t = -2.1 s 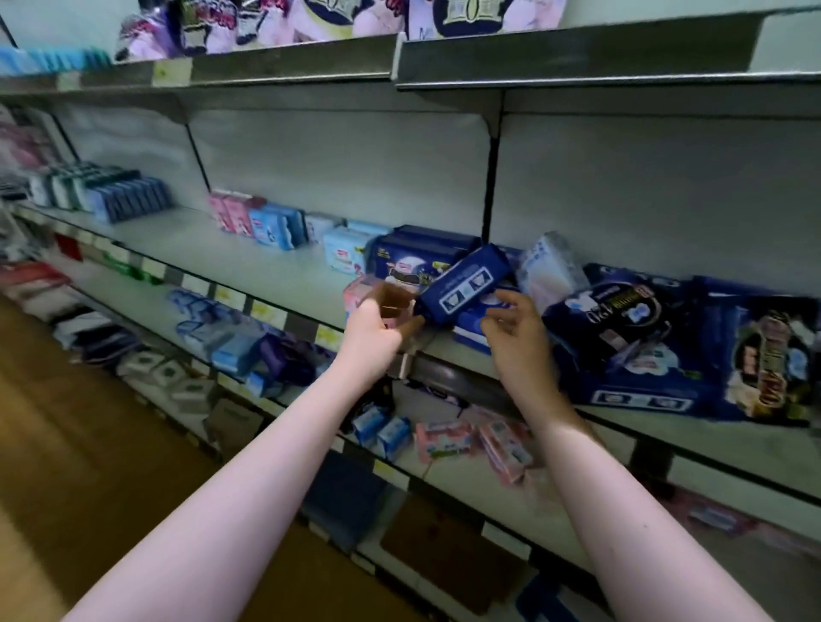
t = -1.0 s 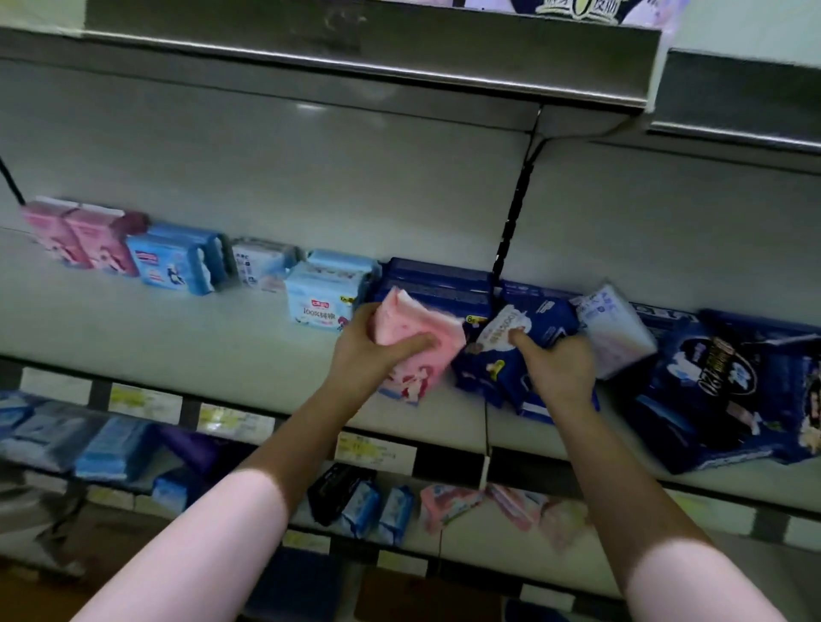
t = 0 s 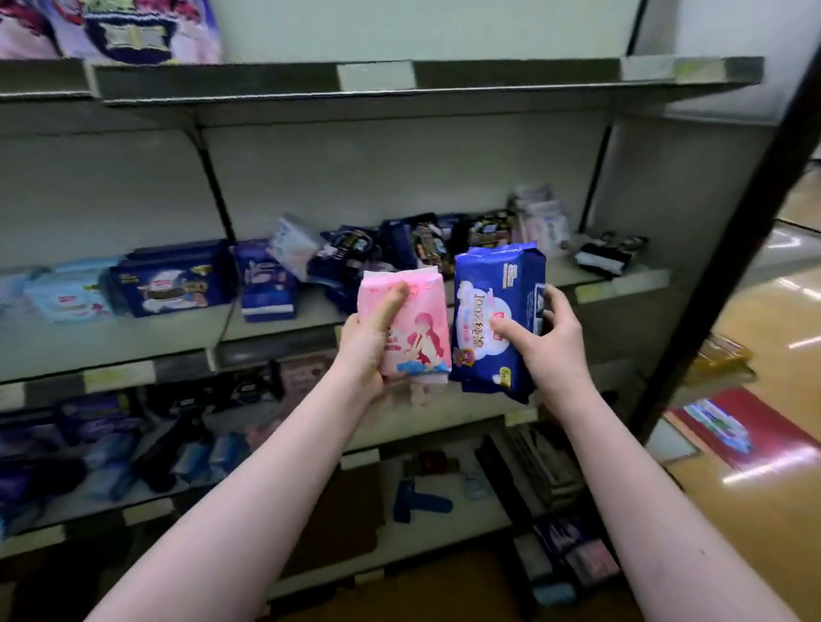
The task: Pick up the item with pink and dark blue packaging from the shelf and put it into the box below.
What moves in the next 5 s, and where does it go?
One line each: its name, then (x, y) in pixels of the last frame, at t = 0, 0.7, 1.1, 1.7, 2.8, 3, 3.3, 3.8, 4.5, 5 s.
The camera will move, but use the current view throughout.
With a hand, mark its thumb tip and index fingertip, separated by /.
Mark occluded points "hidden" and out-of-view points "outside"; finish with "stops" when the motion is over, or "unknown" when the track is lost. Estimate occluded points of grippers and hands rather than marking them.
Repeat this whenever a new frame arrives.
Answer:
pink sanitary pad pack: (405, 324) (572, 385) (603, 355) (640, 386) (554, 556) (548, 559) (546, 560) (551, 550) stops
dark blue pad pack with cloud and bear: (496, 321) (658, 387) (673, 355) (705, 374) (612, 537) (601, 546) (592, 555) (579, 567) (569, 587) (583, 577)
left hand: (410, 286)/(407, 305) (571, 350)/(562, 366) (599, 330)/(603, 349) (636, 360)/(625, 380) (561, 545)/(538, 557) (556, 544)/(536, 561) (542, 545)/(532, 553) (560, 558)/(549, 560) (565, 588)/(543, 601) (560, 561)/(547, 579)
right hand: (491, 320)/(522, 283) (651, 387)/(685, 358) (666, 353)/(692, 329) (696, 372)/(705, 353) (614, 532)/(617, 518) (604, 545)/(608, 532) (594, 553)/(597, 537) (583, 556)/(584, 530) (586, 595)/(577, 576) (599, 574)/(593, 553)

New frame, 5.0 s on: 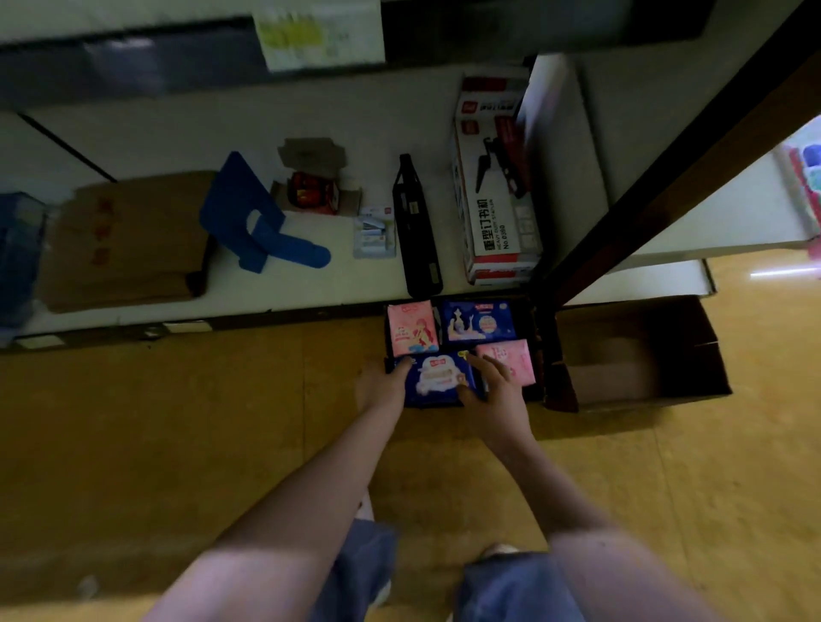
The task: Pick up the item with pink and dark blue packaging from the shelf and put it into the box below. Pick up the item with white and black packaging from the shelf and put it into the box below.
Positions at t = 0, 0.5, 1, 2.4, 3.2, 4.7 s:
left hand: (410, 351)/(390, 366) (381, 220)/(369, 218) unknown
right hand: (458, 385)/(469, 351) (583, 331)/(590, 236) unknown

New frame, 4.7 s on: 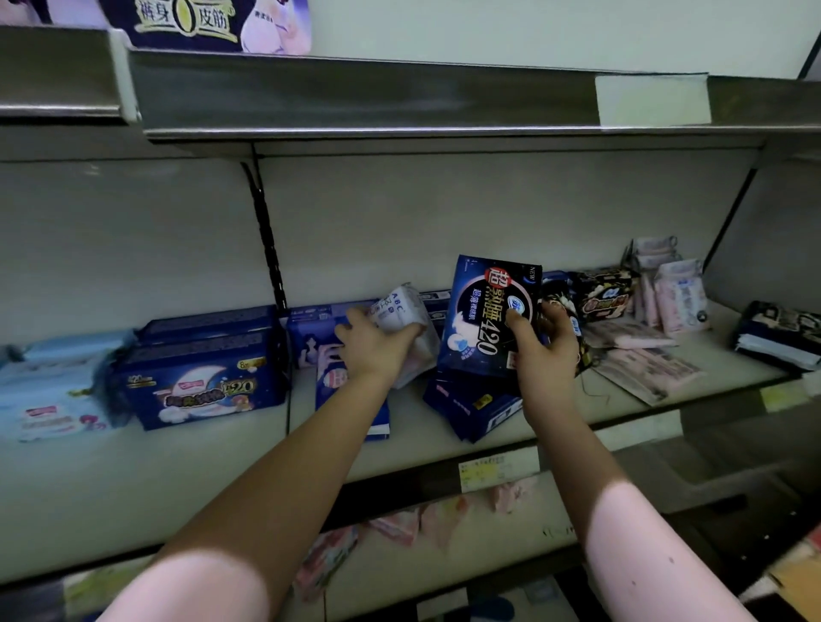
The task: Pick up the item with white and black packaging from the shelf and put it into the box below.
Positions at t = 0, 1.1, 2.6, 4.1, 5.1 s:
white ABC pad pack: (405, 333) (652, 419) (811, 562) outside outside
black 420 pad pack: (491, 318) (769, 421) outside outside outside
left hand: (418, 322)/(366, 312) (754, 436)/(658, 412) outside/(798, 563) outside outside
right hand: (513, 306)/(533, 295) outside outside outside outside

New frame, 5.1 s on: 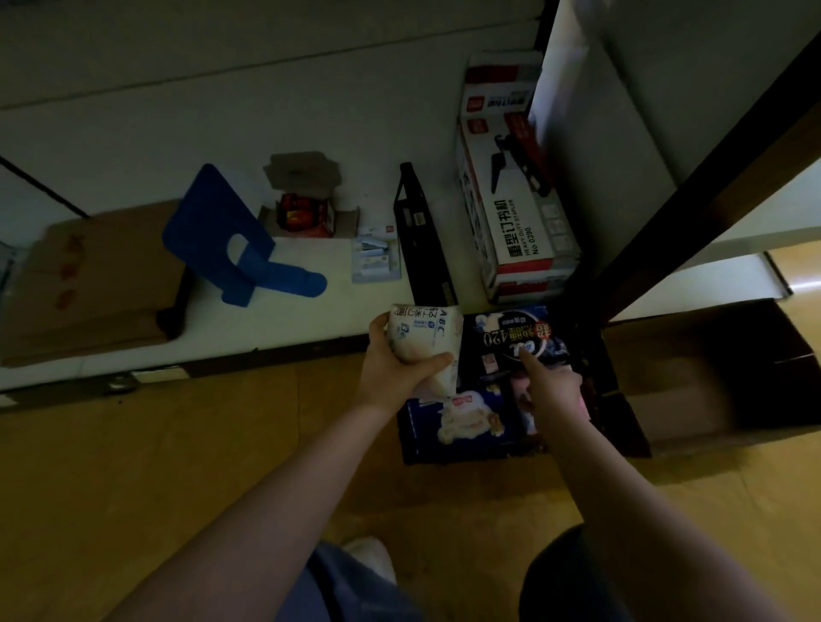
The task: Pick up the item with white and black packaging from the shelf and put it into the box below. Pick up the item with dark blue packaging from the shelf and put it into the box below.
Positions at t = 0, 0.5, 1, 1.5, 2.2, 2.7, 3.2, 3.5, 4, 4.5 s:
white ABC pad pack: (426, 349) (431, 353) (442, 350) (442, 357) (446, 370) (446, 370) (446, 370) (446, 370) hidden hidden
left hand: (445, 359)/(397, 313) (439, 343)/(397, 332) (434, 350)/(418, 333) (427, 332)/(388, 313) unknown
right hand: (522, 350)/(542, 363) (444, 355)/(438, 333) (444, 369)/(435, 345) (458, 348)/(457, 325) unknown

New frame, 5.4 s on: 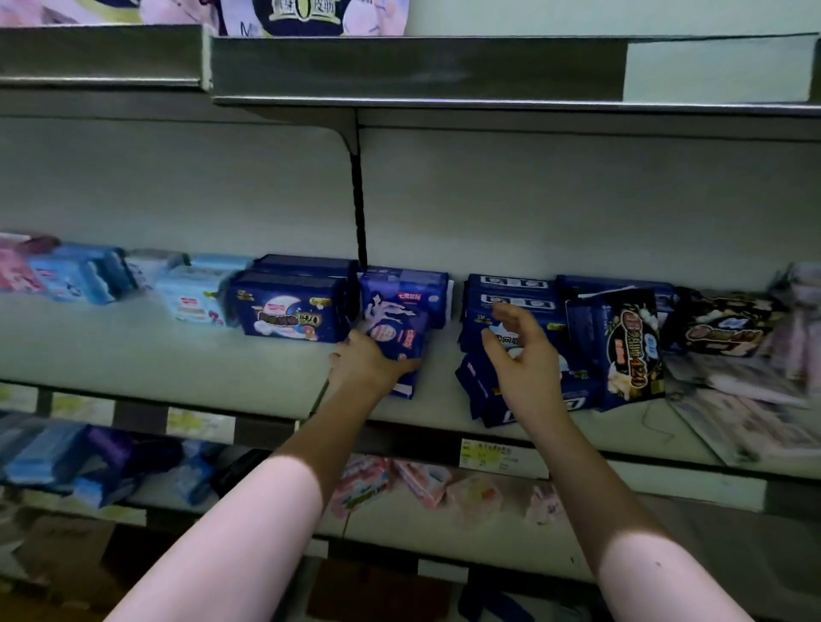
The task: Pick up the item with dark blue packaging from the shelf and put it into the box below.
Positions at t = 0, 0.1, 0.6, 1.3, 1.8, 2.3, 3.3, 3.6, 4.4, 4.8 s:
dark blue pad pack with woman illustration: (394, 344) (395, 342) (409, 334) (427, 296) (421, 299) (418, 303) (577, 400) (768, 575) (777, 616) outside
dark blue pad pack with white cloud label: (520, 382) (520, 382) (520, 382) (529, 378) (535, 377) (532, 369) (753, 458) outside outside outside
left hand: (415, 359)/(357, 336) (417, 362)/(360, 341) (422, 377)/(375, 335) (454, 356)/(398, 302) (437, 354)/(389, 295) (433, 357)/(391, 299) (582, 413)/(547, 385) outside/(737, 570) outside outside
right hand: (488, 330)/(494, 303) (486, 330)/(494, 304) (501, 333)/(511, 310) (547, 373)/(593, 381) (519, 359)/(556, 402) (520, 359)/(578, 378) (794, 514)/outside outside outside outside

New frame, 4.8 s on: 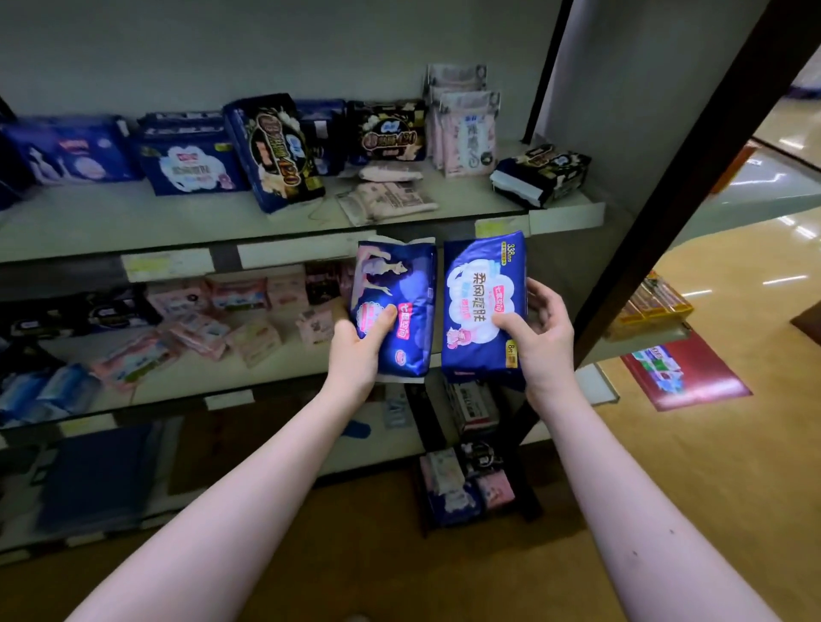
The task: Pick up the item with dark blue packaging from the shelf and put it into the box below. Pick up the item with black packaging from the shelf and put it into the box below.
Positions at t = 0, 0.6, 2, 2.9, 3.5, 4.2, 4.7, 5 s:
dark blue pad pack with woman illustration: (394, 308) (584, 385) (483, 440) (504, 445) (497, 449) (531, 441) stops
dark blue pad pack with white cloud label: (485, 307) (548, 367) (505, 487) (497, 490) stops
left hand: (391, 309)/(373, 319) (488, 387)/(464, 393) (468, 450)/(452, 439) (498, 453)/(488, 433) (487, 454)/(483, 435) (496, 444)/(484, 425) (510, 398)/(492, 379) (498, 331)/(480, 310)
right hand: (493, 314)/(522, 281) (564, 368)/(569, 345) (504, 488)/(511, 497) (514, 460)/(523, 447) (494, 465)/(499, 449) (518, 454)/(520, 434) (537, 404)/(535, 383) (526, 339)/(525, 319)

